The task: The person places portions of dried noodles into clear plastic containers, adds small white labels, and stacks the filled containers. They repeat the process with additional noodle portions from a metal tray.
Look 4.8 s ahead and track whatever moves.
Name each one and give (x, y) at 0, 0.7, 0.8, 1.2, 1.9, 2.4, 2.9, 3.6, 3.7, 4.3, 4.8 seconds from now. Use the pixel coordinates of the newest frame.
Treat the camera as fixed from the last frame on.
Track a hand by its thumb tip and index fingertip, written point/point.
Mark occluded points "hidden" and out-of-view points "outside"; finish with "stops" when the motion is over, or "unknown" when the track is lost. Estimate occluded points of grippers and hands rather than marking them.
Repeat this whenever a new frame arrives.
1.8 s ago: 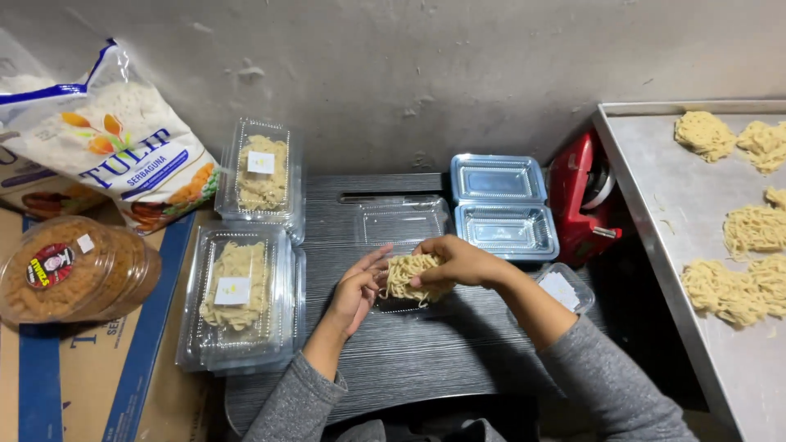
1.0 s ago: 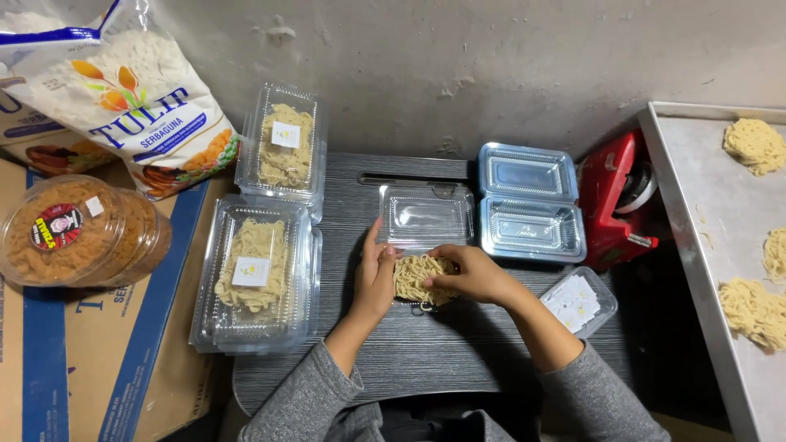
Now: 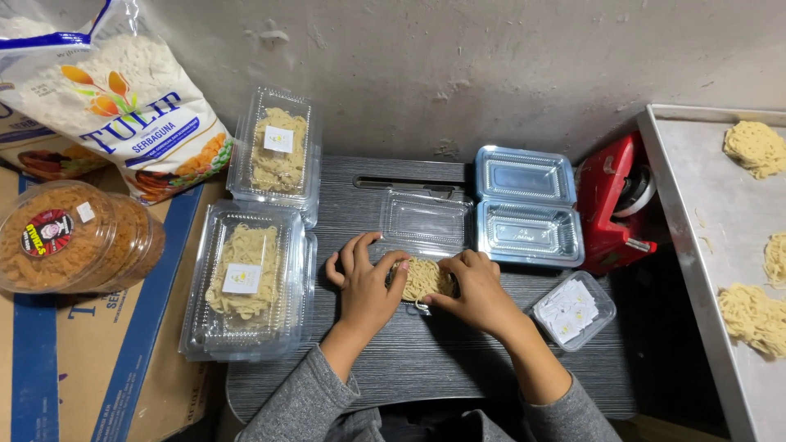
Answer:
left hand: (404, 266)/(404, 262) (413, 271)/(406, 263) (422, 280)/(411, 266) (424, 301)/(408, 282) (433, 308)/(415, 284) (435, 302)/(415, 293) (430, 299)/(420, 274) (436, 322)/(417, 272) (437, 313)/(417, 271) (431, 302)/(428, 277) (434, 312)/(432, 278)
right hand: (430, 300)/(440, 268) (427, 311)/(434, 275) (428, 308)/(435, 276) (437, 299)/(435, 271) (435, 298)/(435, 277) (434, 299)/(437, 281) (438, 298)/(437, 268) (448, 286)/(443, 271) (449, 288)/(444, 271) (449, 299)/(447, 271) (448, 305)/(450, 272)

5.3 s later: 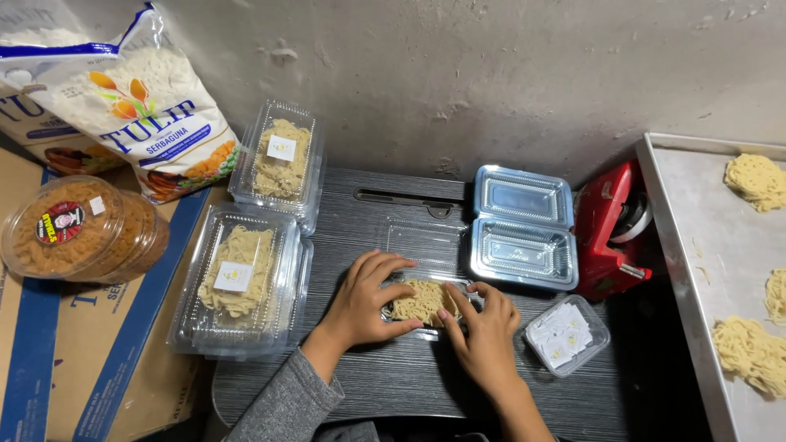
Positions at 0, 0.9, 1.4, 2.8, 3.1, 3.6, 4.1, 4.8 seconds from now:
portion of dried noodles: (424, 302) (422, 302) (410, 315) (425, 321) (468, 335) (477, 328) stops
clear plastic clamshell container: (424, 277) (424, 278) (408, 293) (428, 322) (471, 337) (480, 332) stops
left hand: (423, 325)/(413, 299) (405, 290)/(405, 282) (331, 248)/(357, 228) (421, 372)/(428, 285) (466, 373)/(475, 303) (461, 342)/(471, 299) stops
right hand: (442, 315)/(446, 285) (443, 324)/(455, 288) (440, 326)/(445, 297) (563, 316)/(564, 301) (650, 285)/(656, 262) (651, 267)/(634, 265) (635, 260)/(629, 266) (627, 281)/(620, 283)

